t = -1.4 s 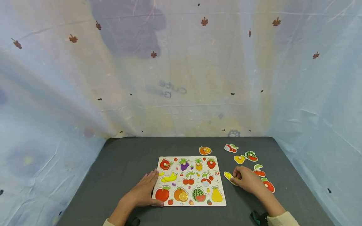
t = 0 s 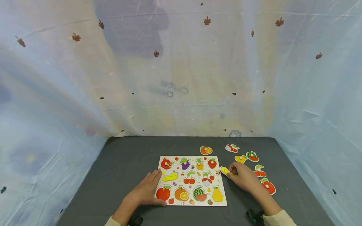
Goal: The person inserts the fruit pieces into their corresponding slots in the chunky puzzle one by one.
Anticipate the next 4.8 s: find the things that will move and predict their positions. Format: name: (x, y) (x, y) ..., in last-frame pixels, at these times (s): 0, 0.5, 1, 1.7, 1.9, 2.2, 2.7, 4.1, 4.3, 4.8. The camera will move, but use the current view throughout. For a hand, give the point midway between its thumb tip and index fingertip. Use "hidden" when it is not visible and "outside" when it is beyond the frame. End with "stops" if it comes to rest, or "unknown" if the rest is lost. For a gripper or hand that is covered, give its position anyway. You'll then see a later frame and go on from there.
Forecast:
yellow banana puzzle piece: (227, 173) (217, 170) (203, 169) (188, 170) (184, 171) (178, 173) (173, 175) (167, 178) (167, 178) (170, 177)
right hand: (227, 175) (217, 173) (205, 173) (189, 172) (184, 173) (179, 174) (173, 176) (168, 179) (168, 179) (171, 178)

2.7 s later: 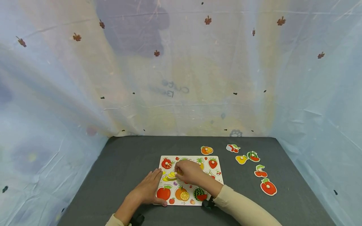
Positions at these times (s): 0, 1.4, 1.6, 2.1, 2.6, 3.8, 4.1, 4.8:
right hand: (173, 175) (168, 178) (168, 178) (171, 178) (178, 173) (211, 171) (221, 170) (245, 170)

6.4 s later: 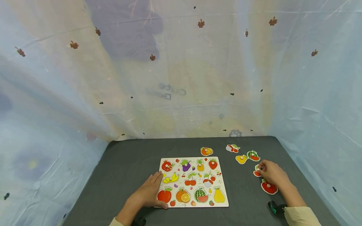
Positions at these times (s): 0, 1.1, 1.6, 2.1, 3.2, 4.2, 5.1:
red cherries puzzle piece: (258, 171) (233, 164) (223, 164) (213, 166) (195, 175) (190, 179) (191, 180)
right hand: (257, 171) (232, 165) (220, 165) (210, 168) (193, 176) (188, 180) (187, 181)

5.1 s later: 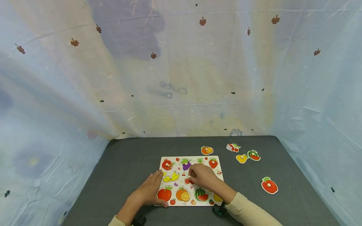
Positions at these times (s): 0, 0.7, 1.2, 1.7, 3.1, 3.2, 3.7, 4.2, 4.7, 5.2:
right hand: (187, 180) (190, 180) (197, 177) (208, 168) (230, 149) (230, 148) (233, 148) (233, 148) (233, 149) (230, 150)

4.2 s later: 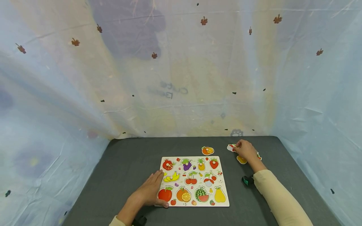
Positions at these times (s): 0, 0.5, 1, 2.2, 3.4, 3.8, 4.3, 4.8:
red and white lychee puzzle piece: (232, 148) (232, 148) (230, 149) (219, 155) (212, 174) (210, 179) stops
right hand: (234, 149) (234, 149) (231, 150) (219, 155) (211, 173) (210, 177) (208, 179) (207, 179)

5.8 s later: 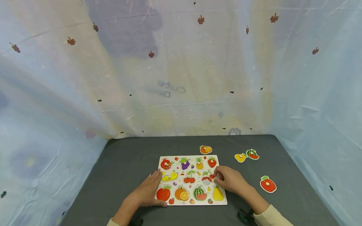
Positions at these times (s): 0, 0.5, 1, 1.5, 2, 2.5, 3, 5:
red apple puzzle piece: (268, 185) (268, 185) (268, 185) (268, 185) (268, 184) (267, 184) (264, 183) (207, 174)
right hand: (213, 180) (230, 179) (250, 177) (259, 181) (265, 185) (266, 186) (263, 184) (205, 174)

